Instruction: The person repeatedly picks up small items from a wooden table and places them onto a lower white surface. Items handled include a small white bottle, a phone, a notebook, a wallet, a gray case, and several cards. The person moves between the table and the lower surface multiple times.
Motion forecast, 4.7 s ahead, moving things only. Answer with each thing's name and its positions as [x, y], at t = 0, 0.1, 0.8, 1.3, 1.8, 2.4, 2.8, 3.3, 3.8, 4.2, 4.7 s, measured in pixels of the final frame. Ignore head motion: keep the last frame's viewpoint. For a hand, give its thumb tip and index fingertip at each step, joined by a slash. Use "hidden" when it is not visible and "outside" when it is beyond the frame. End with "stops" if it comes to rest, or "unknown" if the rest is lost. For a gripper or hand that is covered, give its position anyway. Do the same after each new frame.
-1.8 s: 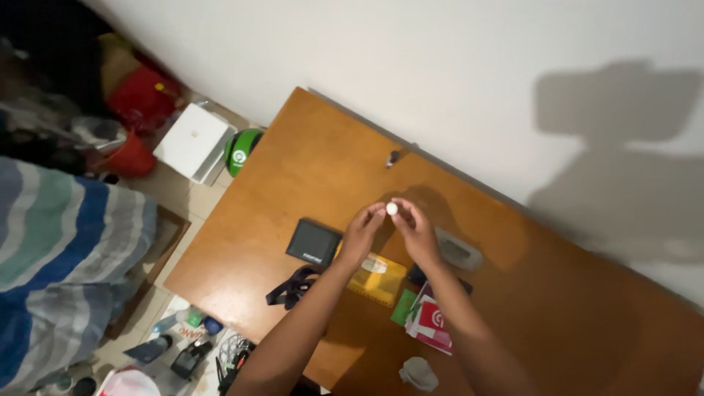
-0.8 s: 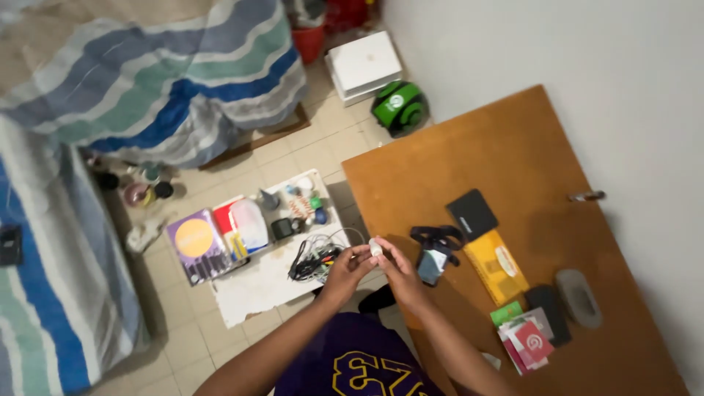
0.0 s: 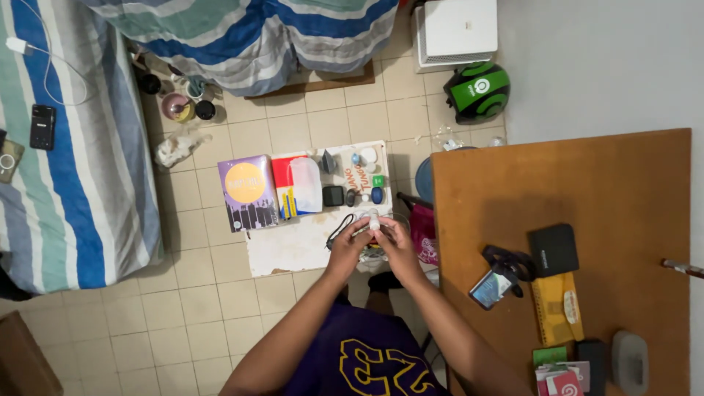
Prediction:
small white bottle: [374, 221] [369, 217] [358, 182] [356, 176] [355, 174] [359, 166] [359, 166] [359, 166] [359, 166] [359, 166] [357, 157]
small light blue bottle: [356, 160] [356, 160] [356, 160] [356, 160] [356, 160] [356, 160] [356, 160] [356, 160] [356, 160] [344, 153] [345, 152]
left hand: [372, 232]/[367, 217] [368, 227]/[363, 213] [358, 187]/[353, 180] [358, 177]/[354, 175] [358, 177]/[353, 172] [358, 180]/[355, 177] [352, 202]/[352, 195] [347, 204]/[348, 197] [337, 167]/[337, 156] [342, 155]/[344, 143] [337, 159]/[339, 143]
right hand: [377, 232]/[380, 217] [373, 227]/[377, 215] [362, 197]/[362, 180] [357, 184]/[359, 169] [351, 181]/[354, 165] [363, 192]/[362, 172] [389, 225]/[384, 209] [396, 224]/[389, 209] [375, 170]/[369, 161] [365, 150]/[361, 143] [353, 151]/[358, 143]

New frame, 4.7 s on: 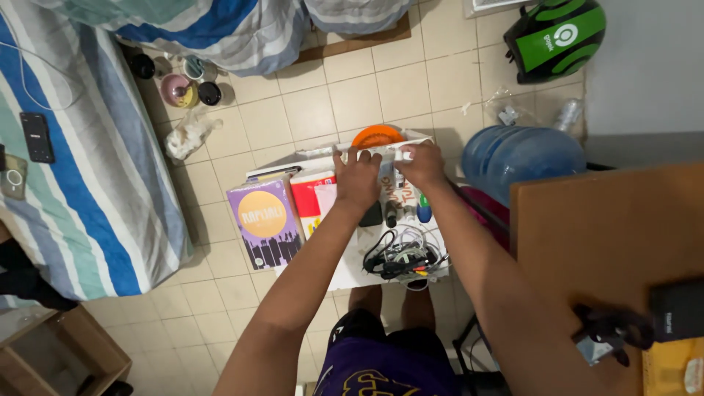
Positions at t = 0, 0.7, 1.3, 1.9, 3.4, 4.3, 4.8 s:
left hand: [375, 183]/[377, 161] [377, 183]/[375, 169] [390, 178]/[382, 168] [382, 179]/[373, 167] [411, 276]/[414, 252] [692, 395]/[686, 374] [686, 369]/[676, 351]
right hand: [395, 163]/[401, 150] [403, 174]/[400, 164] [403, 176]/[397, 164] [401, 176]/[397, 162] [476, 286]/[471, 268] outside outside

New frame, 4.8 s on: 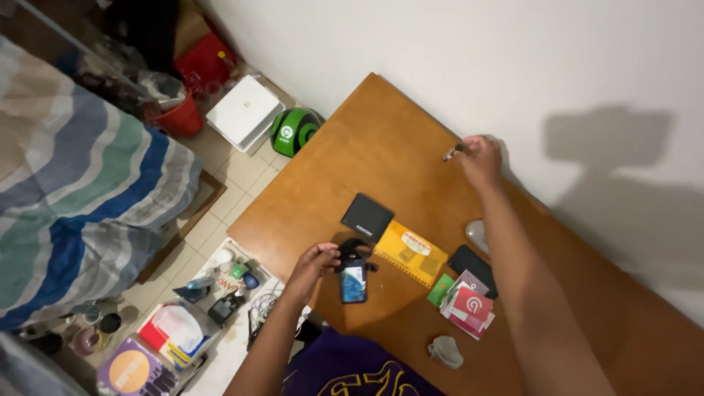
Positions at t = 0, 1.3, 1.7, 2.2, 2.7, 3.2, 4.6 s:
small dark bottle with black cap: [453, 152] [307, 284] [241, 318] [201, 318] [207, 300] [208, 293] [220, 281]
left hand: [333, 252]/[336, 246] [287, 293]/[286, 281] [225, 323]/[220, 321] [187, 333]/[185, 324] [189, 315]/[189, 307] [197, 304]/[196, 296] [215, 286]/[214, 280]
right hand: [454, 153]/[465, 142] [297, 296]/[296, 283] [221, 339]/[215, 332] [184, 333]/[176, 327] [197, 309]/[192, 299] [199, 303]/[194, 291] [208, 289]/[208, 277]

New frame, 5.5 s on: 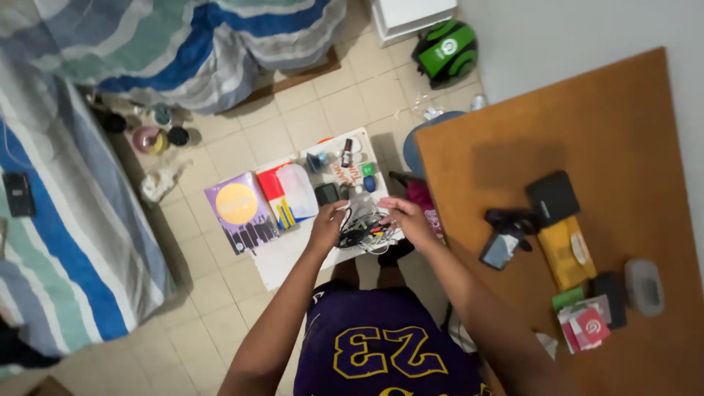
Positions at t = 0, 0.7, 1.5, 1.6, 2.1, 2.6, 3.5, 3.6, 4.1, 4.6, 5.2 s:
left hand: [344, 210]/[346, 201] [344, 211]/[347, 205] [342, 176]/[344, 173] [341, 175]/[343, 172] [338, 179]/[340, 175] [343, 177]/[345, 173] [333, 190]/[337, 181] stops
right hand: [390, 211]/[382, 199] [388, 223]/[381, 211] [355, 143]/[349, 138] [351, 143]/[347, 135] [344, 147]/[341, 140] [347, 151]/[347, 145] [347, 165]/[341, 157] stops

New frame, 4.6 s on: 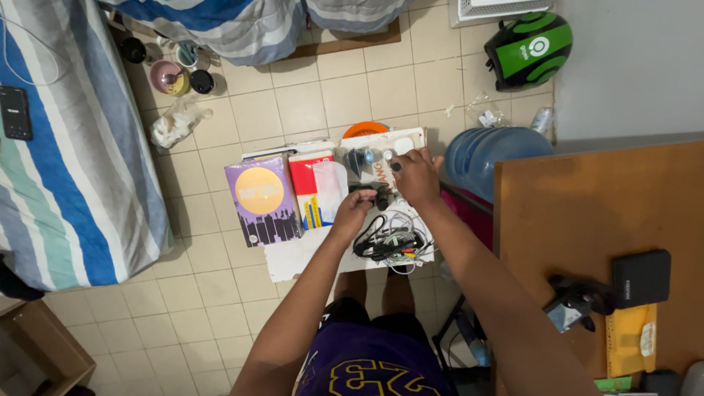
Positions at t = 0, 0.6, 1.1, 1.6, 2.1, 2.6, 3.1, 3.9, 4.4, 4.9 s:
blue card holder with black lanyard: [571, 308] [571, 308] [571, 308] [571, 308] [571, 308] [571, 308] [571, 308] [571, 308] [560, 318] [552, 335]
left hand: [371, 204]/[375, 193] [370, 204]/[374, 193] [375, 207]/[377, 195] [387, 251]/[392, 240] [431, 302]/[441, 291] [520, 345]/[529, 332] [575, 377]/[579, 364] [550, 322]/[550, 310] [557, 319]/[544, 290] [566, 330]/[545, 311]
right hand: [394, 173]/[394, 162] [395, 176]/[394, 161] [399, 182]/[395, 166] [436, 292]/[429, 280] [493, 380]/[483, 359] outside/[577, 391] outside outside/[608, 379] [572, 341]/[591, 323] [561, 347]/[572, 332]

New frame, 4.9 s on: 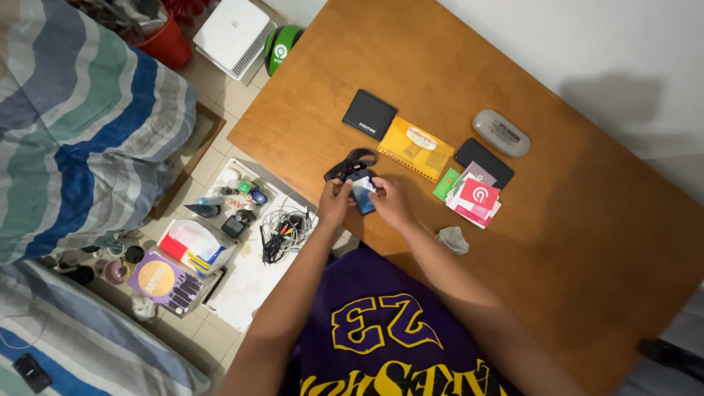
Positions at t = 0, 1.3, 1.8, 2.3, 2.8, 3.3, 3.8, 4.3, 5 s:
blue card holder with black lanyard: [362, 191] [368, 203] [370, 199] [354, 192] [369, 203] [365, 209] [342, 223] [279, 264] [247, 276]
left hand: [349, 181]/[344, 183] [367, 203]/[361, 194] [372, 199]/[355, 185] [319, 177]/[333, 173] [352, 211]/[340, 190] [354, 205]/[345, 192] [332, 212]/[328, 205] [260, 261]/[258, 256] [230, 274]/[229, 272]
right hand: [368, 193]/[372, 178] [373, 206]/[371, 182] [381, 201]/[377, 186] [364, 184]/[361, 170] [370, 197]/[366, 179] [364, 200]/[365, 186] [341, 213]/[340, 198] [276, 254]/[274, 242] [244, 270]/[247, 264]

